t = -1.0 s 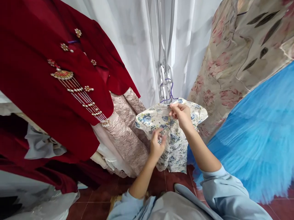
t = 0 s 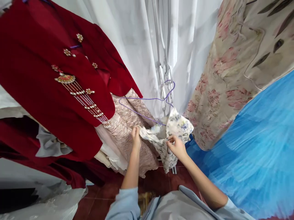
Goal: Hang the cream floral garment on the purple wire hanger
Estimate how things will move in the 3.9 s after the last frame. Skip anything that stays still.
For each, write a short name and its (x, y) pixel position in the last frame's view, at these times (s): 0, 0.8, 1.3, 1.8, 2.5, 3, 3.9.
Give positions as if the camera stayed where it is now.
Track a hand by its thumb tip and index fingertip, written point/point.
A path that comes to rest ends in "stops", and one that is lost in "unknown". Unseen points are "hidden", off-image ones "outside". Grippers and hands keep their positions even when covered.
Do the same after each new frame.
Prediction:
cream floral garment: (169, 138) (194, 156) (182, 147) (165, 145) (173, 138) (172, 138) (163, 145)
purple wire hanger: (154, 107) (183, 102) (172, 112) (175, 107) (178, 105) (174, 106) (173, 111)
right hand: (166, 142)/(168, 141) (218, 137)/(216, 136) (202, 128)/(199, 128) (182, 130)/(179, 130) (200, 118)/(197, 116) (189, 123)/(185, 122) (193, 132)/(190, 131)

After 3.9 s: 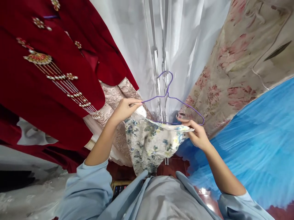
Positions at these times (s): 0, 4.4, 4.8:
cream floral garment: (153, 142) (150, 143) (159, 145)
purple wire hanger: (168, 106) (157, 104) (157, 104)
left hand: (142, 104)/(144, 102) (130, 160)/(129, 155) (161, 161)/(161, 158)
right hand: (186, 130)/(183, 129) (161, 150)/(165, 156) (160, 162)/(163, 168)

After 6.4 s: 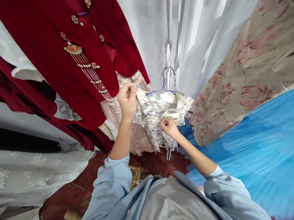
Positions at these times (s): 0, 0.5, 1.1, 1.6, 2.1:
cream floral garment: (160, 119) (162, 130) (176, 163) (184, 140) (169, 130)
purple wire hanger: (164, 95) (150, 92) (159, 99) stops
left hand: (136, 87)/(137, 89) (143, 125)/(144, 128) (164, 160)/(165, 159) (179, 158)/(181, 150) (138, 121)/(142, 120)
right hand: (161, 124)/(163, 126) (159, 142)/(159, 142) (189, 142)/(184, 141) (185, 110)/(183, 109) (182, 104)/(184, 109)

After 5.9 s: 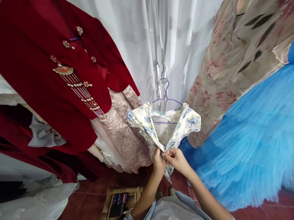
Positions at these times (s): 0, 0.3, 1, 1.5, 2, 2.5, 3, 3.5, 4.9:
cream floral garment: (164, 136) (169, 135) (166, 133) (163, 136) (160, 128) (159, 163) (181, 163) (172, 159) (168, 132)
purple wire hanger: (165, 106) (165, 106) (165, 106) (165, 106) (165, 106) (165, 106) (165, 106) (162, 113) (170, 101)
left hand: (165, 153)/(165, 152) (170, 156)/(170, 162) (172, 160)/(173, 163) (164, 108)/(165, 110) (126, 108)/(127, 112) (160, 140)/(161, 143) (153, 150)/(154, 152) (148, 128)/(152, 122) (151, 119)/(156, 122)
right hand: (161, 155)/(165, 159) (169, 146)/(172, 153) (164, 105)/(166, 111) (165, 112)/(168, 116) (159, 137)/(161, 140) (158, 152)/(159, 149) (205, 142)/(208, 141) (201, 141)/(199, 140) (186, 105)/(187, 106)

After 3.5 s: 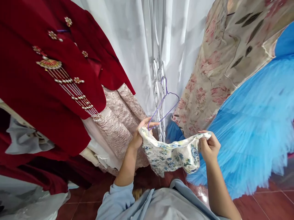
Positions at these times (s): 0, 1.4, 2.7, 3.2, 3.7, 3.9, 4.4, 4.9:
cream floral garment: (173, 155) (167, 129) (189, 154) (156, 136) (161, 131) (158, 129) (160, 128) (164, 129)
purple wire hanger: (164, 107) (168, 97) hidden hidden (161, 101) stops
left hand: (148, 125)/(151, 119) (149, 116)/(154, 119) unknown
right hand: (200, 135)/(198, 134) (183, 102)/(184, 103) (177, 116)/(172, 109) (175, 155)/(171, 148) (169, 139)/(169, 137) (162, 134)/(165, 138) (159, 135)/(162, 140) (161, 102)/(163, 106)

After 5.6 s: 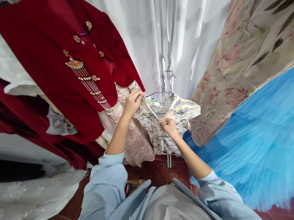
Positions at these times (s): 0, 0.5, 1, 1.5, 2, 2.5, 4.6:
cream floral garment: (165, 122) (162, 130) (175, 161) (174, 140) (163, 121) (166, 119) (168, 127)
purple wire hanger: (163, 98) (150, 94) (155, 96) (153, 94) (158, 95) (161, 95) (168, 96)
left hand: (143, 94)/(144, 96) (133, 121)/(135, 124) (177, 149)/(177, 144) (151, 141)/(150, 142) (129, 103)/(134, 101) (139, 95)/(141, 90) (158, 140)/(164, 137)
right hand: (158, 121)/(161, 124) (162, 139)/(164, 139) (180, 143)/(176, 146) (175, 105)/(177, 108) (181, 104)/(182, 108) (183, 104)/(184, 108) (175, 144)/(174, 141)

